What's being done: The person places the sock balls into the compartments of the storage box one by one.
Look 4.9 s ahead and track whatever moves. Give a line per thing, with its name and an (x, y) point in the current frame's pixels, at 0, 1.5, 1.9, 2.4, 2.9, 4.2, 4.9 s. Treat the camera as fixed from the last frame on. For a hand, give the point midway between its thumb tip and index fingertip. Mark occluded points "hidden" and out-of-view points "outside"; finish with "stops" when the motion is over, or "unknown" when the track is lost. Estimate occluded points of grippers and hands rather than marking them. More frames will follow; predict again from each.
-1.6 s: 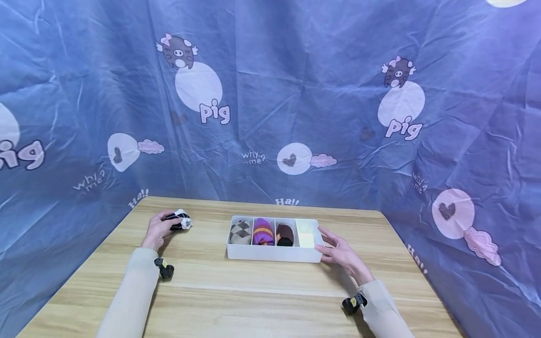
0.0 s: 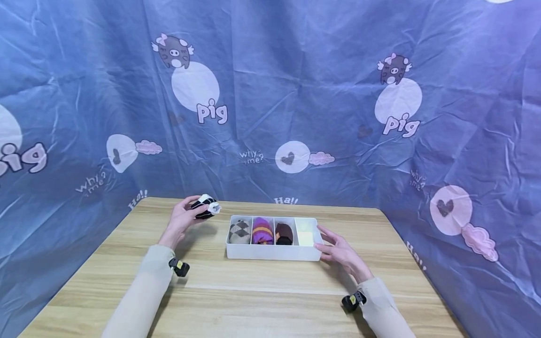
black and white sock ball: (205, 207) (247, 211) (253, 213) (262, 213) (275, 216) (303, 226) (309, 238)
left hand: (207, 204) (251, 209) (258, 211) (266, 211) (279, 215) (308, 226) (309, 227)

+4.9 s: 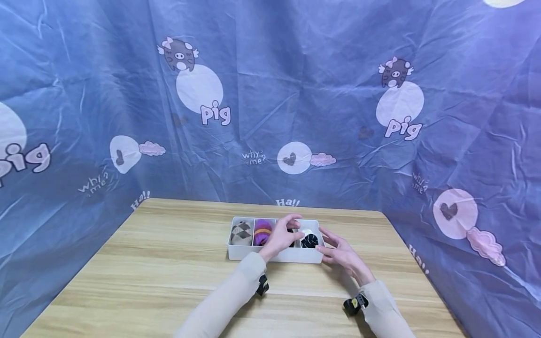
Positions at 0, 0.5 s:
left hand: (309, 228) (292, 221)

